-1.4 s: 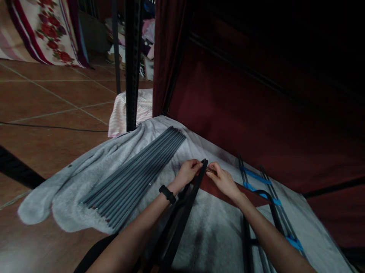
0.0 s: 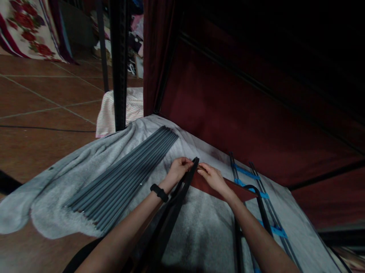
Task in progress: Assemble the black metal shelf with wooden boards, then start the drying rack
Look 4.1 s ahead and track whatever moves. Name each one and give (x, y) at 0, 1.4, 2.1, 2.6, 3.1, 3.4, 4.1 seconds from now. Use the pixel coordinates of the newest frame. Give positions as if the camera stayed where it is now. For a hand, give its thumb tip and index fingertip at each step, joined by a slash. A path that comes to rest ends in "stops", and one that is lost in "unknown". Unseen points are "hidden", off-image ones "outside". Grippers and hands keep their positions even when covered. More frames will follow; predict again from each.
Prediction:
black metal shelf with wooden boards: (222, 188) (220, 186) (227, 189) (357, 164) outside (362, 243) (330, 223)
left hand: (196, 163)/(193, 166) (194, 163)/(197, 165) (198, 160)/(197, 158) (309, 82)/(288, 91) (281, 197)/(239, 183) (243, 196)/(222, 187) (200, 158)/(197, 163)
right hand: (199, 171)/(195, 166) (271, 195)/(267, 196) (261, 195)/(260, 200) outside outside outside outside

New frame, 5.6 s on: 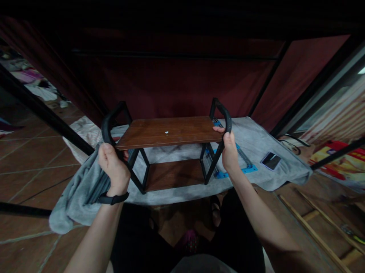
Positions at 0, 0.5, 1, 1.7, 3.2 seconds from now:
black metal shelf with wooden boards: (171, 132) (166, 132) (167, 132) (167, 133) (179, 133)
left hand: (108, 145)/(119, 144) (118, 140)/(117, 136) (117, 140)/(118, 137) (100, 142)/(112, 140) (141, 193)/(139, 192)

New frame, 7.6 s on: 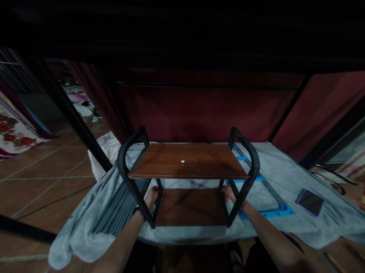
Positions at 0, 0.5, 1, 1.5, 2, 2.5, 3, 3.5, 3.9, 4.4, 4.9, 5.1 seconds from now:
left hand: (162, 192)/(160, 192) (162, 191)/(160, 192) (139, 182)/(137, 181) (126, 171)/(126, 166) (129, 173)/(129, 170) (129, 175)/(128, 170) (131, 178)/(131, 170) (135, 177)/(131, 171) (133, 178)/(130, 171) (130, 175)/(129, 173) (132, 173)/(131, 172) (133, 174)/(131, 173)
right hand: (217, 189)/(223, 192) (217, 188)/(223, 191) (238, 179)/(239, 185) (260, 179)/(252, 177) (253, 177)/(251, 180) (257, 174)/(252, 181) (258, 171)/(255, 184) (259, 175)/(253, 181) (258, 170)/(256, 183) (257, 177)/(252, 180) (257, 174)/(257, 184) (259, 171)/(256, 183)

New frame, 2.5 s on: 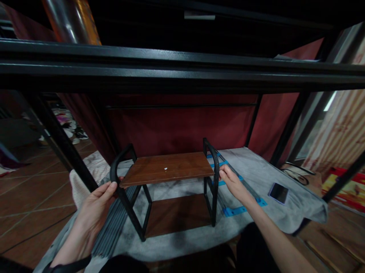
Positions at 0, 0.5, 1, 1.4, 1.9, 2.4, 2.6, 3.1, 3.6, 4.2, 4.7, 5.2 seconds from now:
left hand: (121, 184)/(120, 182) (124, 185)/(123, 181) (126, 184)/(123, 182) (125, 185)/(122, 182) (123, 183)/(121, 184) (124, 182)/(122, 183) (125, 183)/(123, 184) (118, 182)/(120, 184) (120, 186)/(118, 189) (115, 183)/(115, 184) (122, 184)/(122, 182) (120, 187)/(119, 185)

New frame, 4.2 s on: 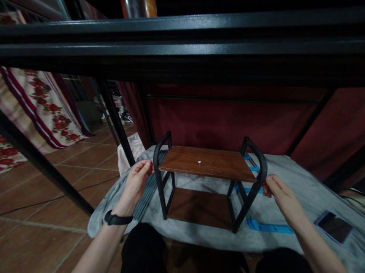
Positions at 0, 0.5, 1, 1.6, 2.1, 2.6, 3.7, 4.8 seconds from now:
left hand: (153, 163)/(152, 163) (158, 165)/(157, 163) (156, 167)/(154, 165) (155, 162)/(154, 163) (156, 164)/(156, 165) (155, 164)/(155, 167) (154, 165)/(155, 165) (152, 167)/(154, 171)
right hand: (265, 176)/(265, 189) (262, 182)/(261, 187) (264, 185)/(260, 187) (271, 181)/(263, 187) (270, 175)/(262, 183) (267, 177)/(264, 186) (263, 176)/(262, 186) (263, 178)/(263, 187)

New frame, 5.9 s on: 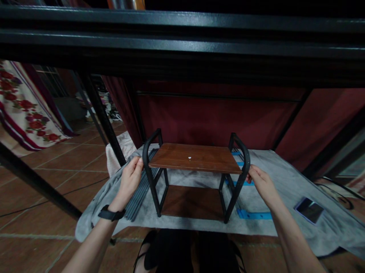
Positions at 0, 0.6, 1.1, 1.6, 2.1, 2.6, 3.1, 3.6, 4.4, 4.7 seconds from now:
right hand: (246, 166)/(247, 178) (247, 167)/(248, 179) (246, 166)/(250, 179) (247, 168)/(248, 180) (248, 170)/(248, 177) (246, 166)/(248, 179) (250, 172)/(247, 177) (249, 170)/(247, 177) (249, 173)/(247, 175) (248, 169)/(247, 176)

